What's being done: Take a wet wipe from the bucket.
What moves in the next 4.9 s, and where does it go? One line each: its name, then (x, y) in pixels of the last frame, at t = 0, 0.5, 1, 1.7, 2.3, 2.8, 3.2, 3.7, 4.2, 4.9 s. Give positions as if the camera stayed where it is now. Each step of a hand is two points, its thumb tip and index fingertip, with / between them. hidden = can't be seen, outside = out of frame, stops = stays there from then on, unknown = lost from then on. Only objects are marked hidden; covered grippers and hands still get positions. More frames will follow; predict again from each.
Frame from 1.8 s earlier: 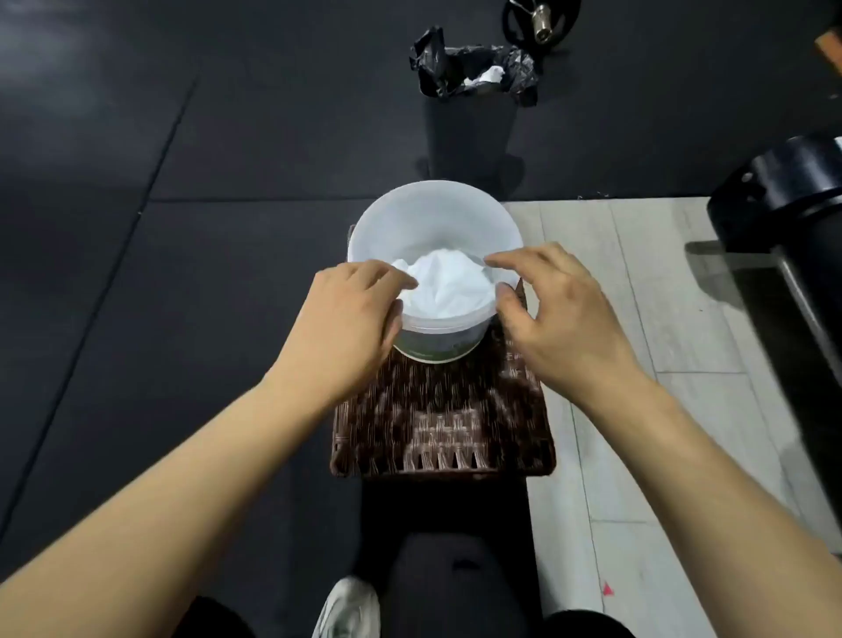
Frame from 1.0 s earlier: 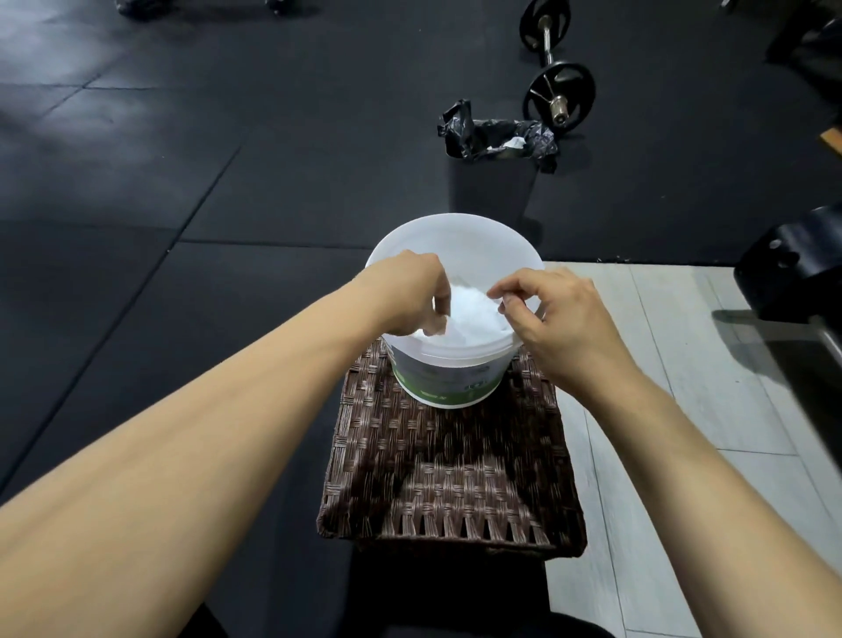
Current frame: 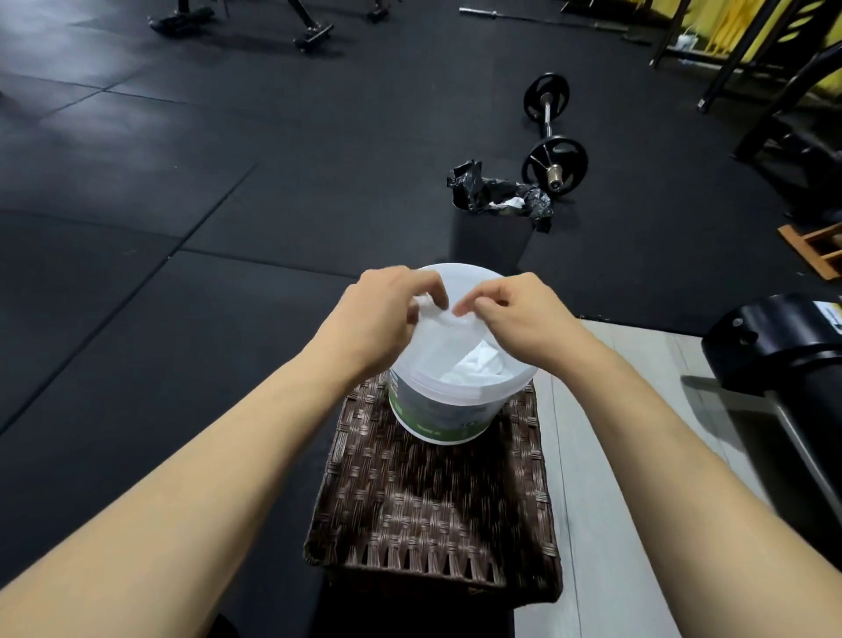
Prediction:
white wet wipe: (443, 338) (450, 350) (485, 321) (481, 312) (471, 308) (532, 324) (490, 316) (461, 306) (463, 301) (396, 268)
left hand: (403, 304)/(444, 305) (450, 358)/(421, 384) (460, 334)/(444, 333) (469, 330)/(461, 323) (376, 265)/(389, 259) (349, 268)/(382, 270) (474, 314)/(469, 301) (410, 262)/(419, 267) (367, 244)/(375, 266) (322, 194)/(335, 215)
right hand: (482, 300)/(455, 309) (473, 351)/(463, 348) (504, 278)/(502, 300) (491, 308)/(499, 281) (567, 292)/(550, 293) (592, 286)/(577, 280) (512, 283)/(501, 274) (493, 303)/(500, 290) (547, 277)/(563, 322) (516, 326)/(536, 349)

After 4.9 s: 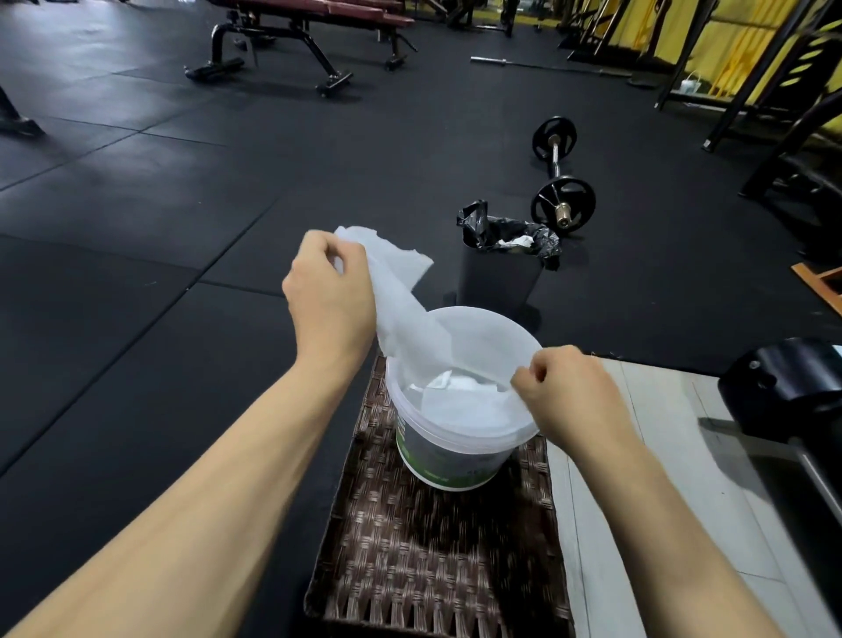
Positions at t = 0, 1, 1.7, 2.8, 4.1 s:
white wet wipe: (405, 316) (513, 346) (500, 374) (500, 361) (471, 356)
left hand: (336, 246)/(348, 265) (439, 305)/(451, 269) (496, 349)/(498, 299) (477, 346)/(478, 340) (445, 341)/(460, 345)
right hand: (525, 373)/(544, 397) (534, 317)/(536, 308) (499, 334)/(519, 355) (527, 325)/(515, 323) (475, 366)/(469, 346)

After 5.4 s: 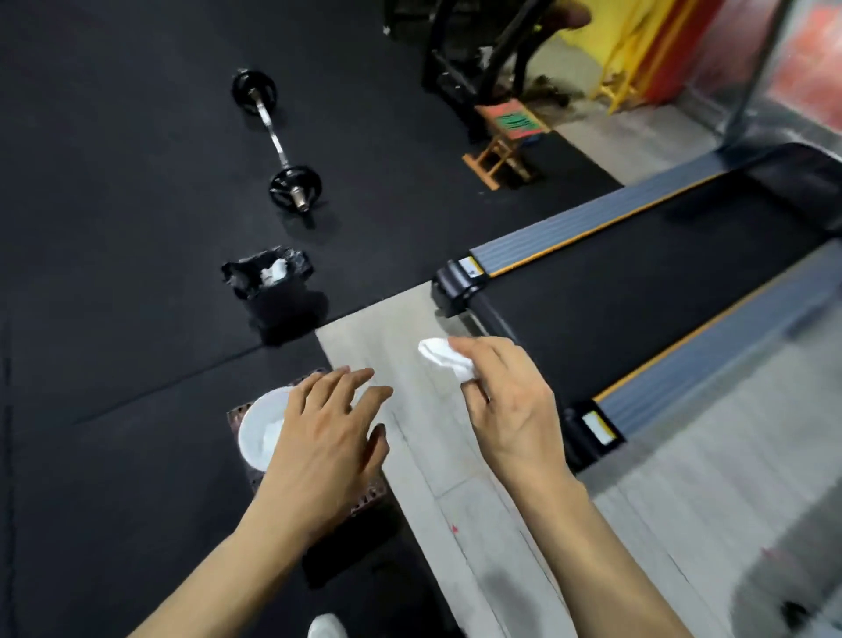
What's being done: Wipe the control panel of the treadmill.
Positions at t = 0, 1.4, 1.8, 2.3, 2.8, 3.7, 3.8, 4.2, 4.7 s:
white wet wipe: (446, 355) outside outside outside outside outside outside outside outside
left hand: (376, 430)/(380, 400) outside outside outside outside outside outside outside outside
right hand: (476, 381)/(457, 346) outside outside outside outside outside outside outside outside

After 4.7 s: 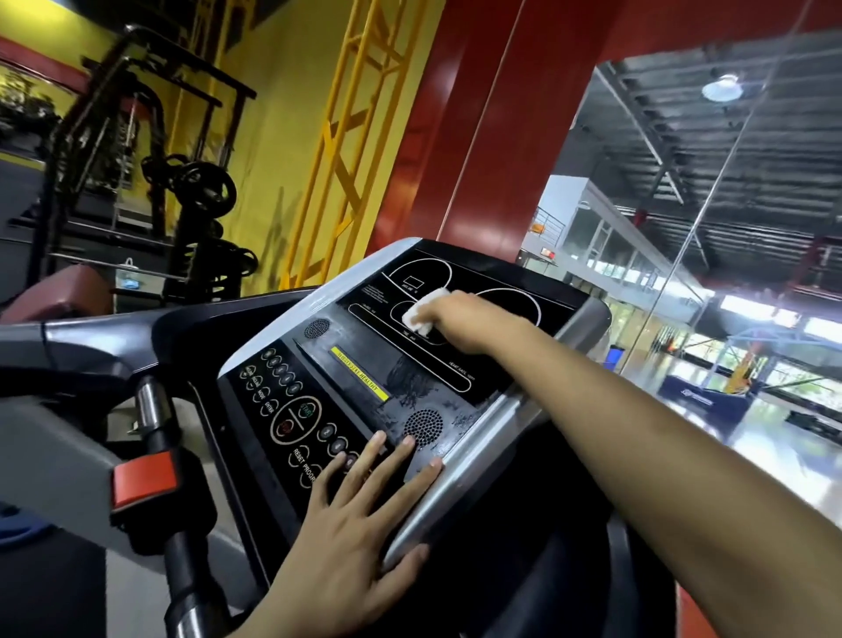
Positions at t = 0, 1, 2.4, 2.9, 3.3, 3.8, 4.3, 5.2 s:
white wet wipe: (421, 312) (514, 288) (530, 315) (394, 368) (359, 384) (384, 395) (453, 385) (327, 407)
left hand: (426, 548)/(433, 463) (423, 550)/(432, 465) (420, 547)/(429, 469) (350, 601)/(352, 496) (344, 605)/(347, 497) (340, 604)/(348, 496) (346, 601)/(350, 500) (345, 596)/(348, 496)
right hand: (435, 331)/(427, 330) (541, 313)/(526, 313) (573, 340)/(540, 339) (422, 393)/(400, 392) (379, 401)/(365, 401) (417, 406)/(386, 399) (485, 401)/(462, 397) (345, 404)/(337, 396)

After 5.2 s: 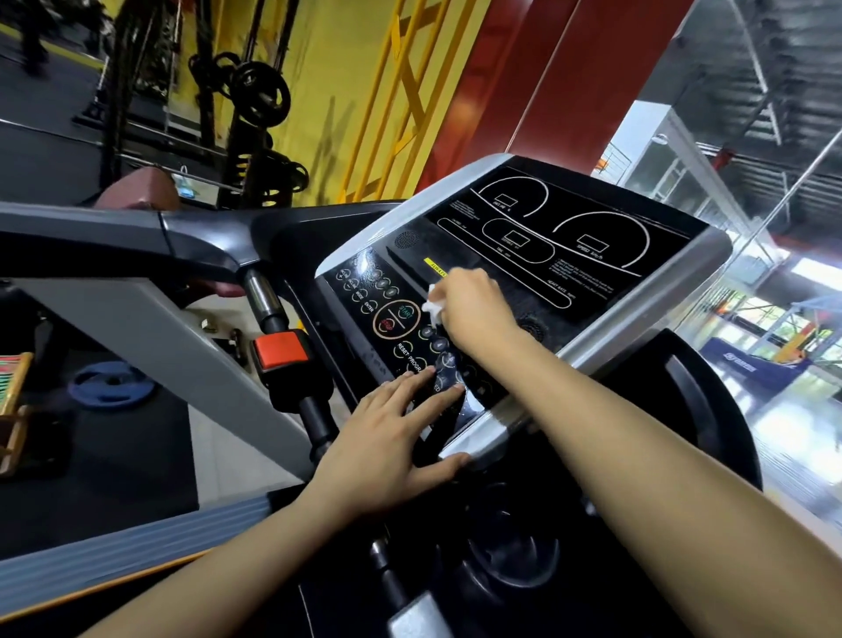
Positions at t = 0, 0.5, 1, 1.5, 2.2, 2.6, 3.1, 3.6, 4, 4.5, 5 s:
white wet wipe: (433, 306) (501, 364) (373, 376) (425, 331) (420, 420) (418, 439) (443, 370) (540, 365) (560, 363) (598, 329) (680, 262)
left hand: (465, 455)/(460, 382) (464, 457)/(455, 391) (373, 438)/(378, 428) (369, 437)/(365, 452) (369, 457)/(404, 403) (369, 456)/(402, 404) (375, 458)/(402, 403) (383, 448)/(403, 406) (433, 466)/(445, 435) (493, 464)/(505, 431) (613, 369)/(621, 325)
right hand: (452, 305)/(442, 299) (508, 374)/(493, 357) (392, 381)/(386, 394) (442, 349)/(429, 347) (431, 437)/(419, 430) (426, 461)/(401, 451) (465, 388)/(446, 365) (556, 372)/(549, 366) (582, 386)/(558, 365) (612, 338)/(598, 329) (699, 280)/(667, 270)

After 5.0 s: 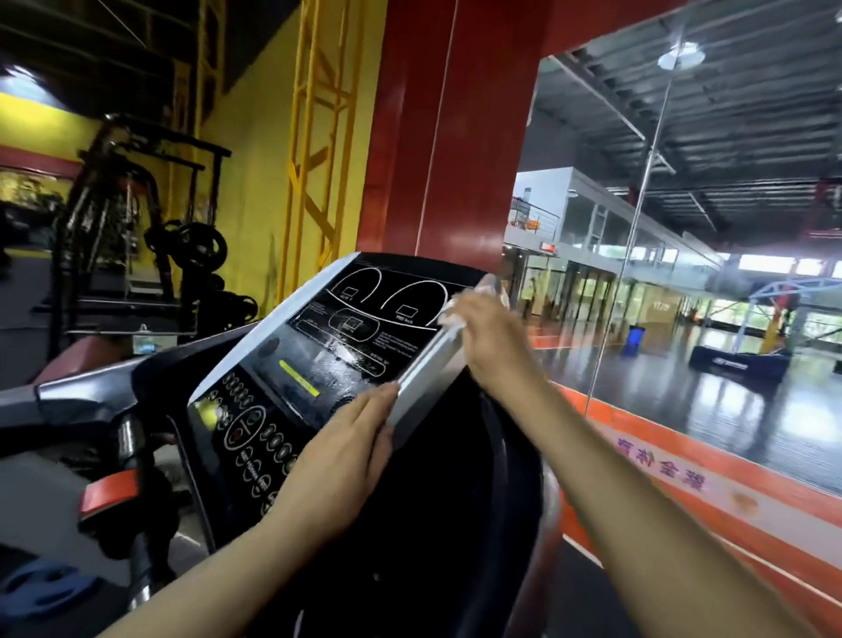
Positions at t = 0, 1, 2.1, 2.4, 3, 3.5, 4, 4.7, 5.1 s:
white wet wipe: (450, 314) (498, 285) (425, 407) (344, 499) (357, 492) (327, 522) (217, 508) (82, 481) (72, 492)
left hand: (393, 426)/(398, 384) (401, 426)/(404, 385) (292, 527)/(313, 499) (274, 545)/(303, 514) (213, 611)/(253, 562) (176, 627)/(197, 606) (175, 625)/(183, 606) outside/(160, 581) outside/(155, 584)
right hand: (465, 326)/(447, 323) (507, 300)/(488, 279) (430, 409)/(418, 405) (356, 484)/(340, 482) (365, 480)/(355, 469) (337, 511)/(322, 502) (243, 503)/(201, 496) (115, 473)/(90, 494) (103, 480)/(81, 506)

